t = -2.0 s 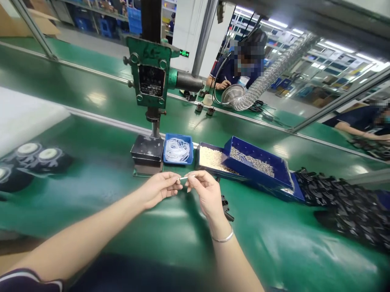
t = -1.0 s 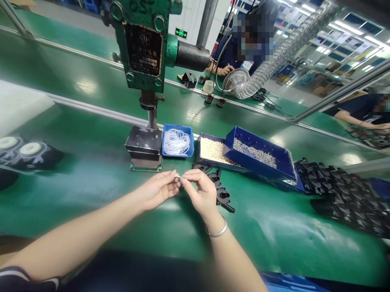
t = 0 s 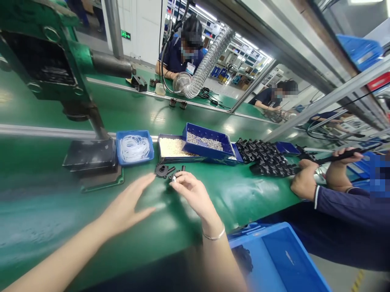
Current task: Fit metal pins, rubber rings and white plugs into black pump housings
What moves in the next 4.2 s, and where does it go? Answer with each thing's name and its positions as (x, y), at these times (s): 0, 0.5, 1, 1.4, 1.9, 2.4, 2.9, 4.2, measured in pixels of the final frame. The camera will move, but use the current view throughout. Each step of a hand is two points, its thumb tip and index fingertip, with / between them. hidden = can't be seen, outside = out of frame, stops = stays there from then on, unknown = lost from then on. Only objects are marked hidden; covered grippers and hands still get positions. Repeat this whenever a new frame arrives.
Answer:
black pump cover with spout: (163, 170) (119, 185) (121, 182) (122, 180) (122, 183) (121, 198) (127, 195) (113, 200)
black pump housing with white rotor: outside outside outside outside outside outside outside (91, 214)
metal pin with white plug: (174, 178) (150, 160) (126, 182) (126, 184) (123, 192) (121, 200) (118, 209) hidden
left hand: (154, 207)/(156, 177) (128, 177)/(134, 169) (111, 169)/(133, 170) (113, 173)/(131, 169) (127, 184)/(133, 169) (115, 217)/(125, 202) outside (113, 221)/(113, 194)
right hand: (172, 185)/(172, 187) (145, 165)/(149, 170) (129, 186)/(126, 189) (130, 188)/(126, 192) (131, 188)/(128, 193) (127, 194)/(119, 192) (125, 190)/(126, 189) (101, 201)/(115, 198)

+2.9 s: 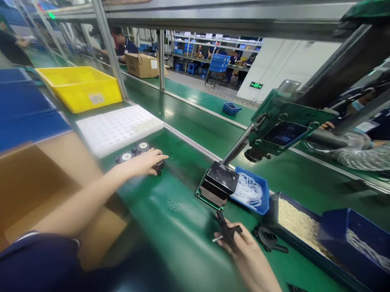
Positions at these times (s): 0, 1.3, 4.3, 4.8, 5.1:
black pump cover with spout: (227, 234) (216, 226) (236, 172) (233, 172) (226, 182)
black pump housing with white rotor: (157, 165) (205, 226) (228, 177) (227, 179) (221, 188)
steel press lever with red grip: hidden hidden hidden (351, 188) (380, 146)
left hand: (157, 174)/(168, 159) (210, 246)/(218, 221) (237, 191)/(239, 164) (237, 191)/(238, 164) (230, 203)/(229, 175)
right hand: (233, 231)/(228, 227) (212, 221)/(222, 229) unknown

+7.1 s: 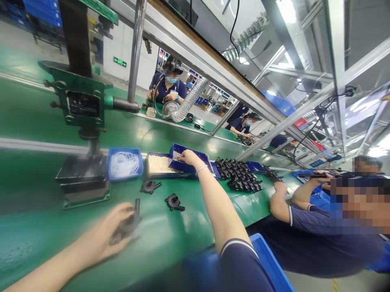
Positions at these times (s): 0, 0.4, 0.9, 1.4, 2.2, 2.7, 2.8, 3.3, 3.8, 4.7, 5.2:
pinch of small metal screws: (179, 157) (165, 163) (136, 195) (139, 213) hidden hidden hidden hidden hidden hidden hidden
pinch of small metal screws: hidden hidden hidden hidden hidden hidden (179, 158) (177, 148) (131, 194) (145, 209) hidden
left hand: (130, 233)/(134, 214) (129, 215)/(130, 194) (122, 202)/(124, 203) (118, 216)/(119, 219) (114, 230)/(123, 222) (114, 228)/(122, 225) (116, 228)/(121, 225) (109, 233)/(120, 223) (135, 199)/(137, 187) (125, 211)/(133, 209) (125, 243)/(135, 209)
right hand: (176, 155)/(179, 157) (163, 162)/(164, 167) (138, 195)/(139, 196) (140, 212)/(144, 214) (152, 220)/(143, 212) (179, 160)/(183, 160) (178, 160)/(182, 160) (176, 148)/(177, 148) (135, 196)/(129, 198) (146, 203)/(150, 203) (135, 235)/(126, 235)

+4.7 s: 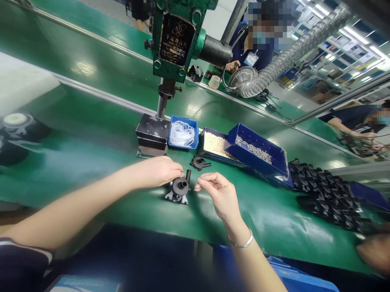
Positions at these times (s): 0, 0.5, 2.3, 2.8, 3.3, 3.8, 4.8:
black pump cover with spout: (180, 186) (180, 187) (304, 200) (317, 205) hidden hidden hidden
black pump housing with white rotor: (178, 195) (173, 194) (302, 204) (314, 208) hidden hidden hidden
left hand: (178, 179)/(183, 179) (174, 205)/(186, 180) unknown
right hand: (199, 181)/(202, 182) (183, 203)/(177, 200) (300, 202)/(308, 199) (312, 208)/(321, 204) (308, 194)/(315, 188) (273, 166)/(274, 170) (255, 153)/(249, 153)

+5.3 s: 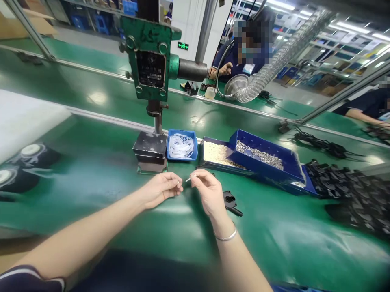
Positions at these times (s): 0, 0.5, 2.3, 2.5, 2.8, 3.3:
black pump cover with spout: (201, 175) (201, 175) (201, 175) (182, 200) (183, 193) (172, 181)
metal pin with white plug: (188, 179) (186, 179) hidden hidden (214, 167) (180, 179)
left hand: (180, 182)/(178, 183) (176, 174)/(175, 180) (189, 212)/(200, 200) (184, 214)/(195, 207) (190, 201)/(194, 193) (169, 170)/(183, 173)
right hand: (192, 178)/(192, 178) (193, 179)/(193, 182) (228, 171)/(224, 173) (223, 172)/(219, 173) (215, 172)/(210, 171) (182, 184)/(181, 188)

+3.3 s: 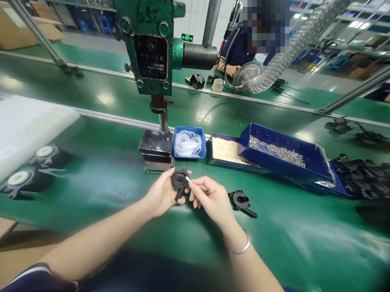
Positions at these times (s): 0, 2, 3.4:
black pump cover with spout: (180, 180) (188, 193) (175, 189)
black pump housing with white rotor: (22, 182) outside (156, 196)
left hand: (176, 169)/(191, 172) (53, 184)/(27, 165) (167, 209)/(162, 169)
right hand: (190, 184)/(190, 188) (178, 195)/(178, 193) (160, 189)/(165, 185)

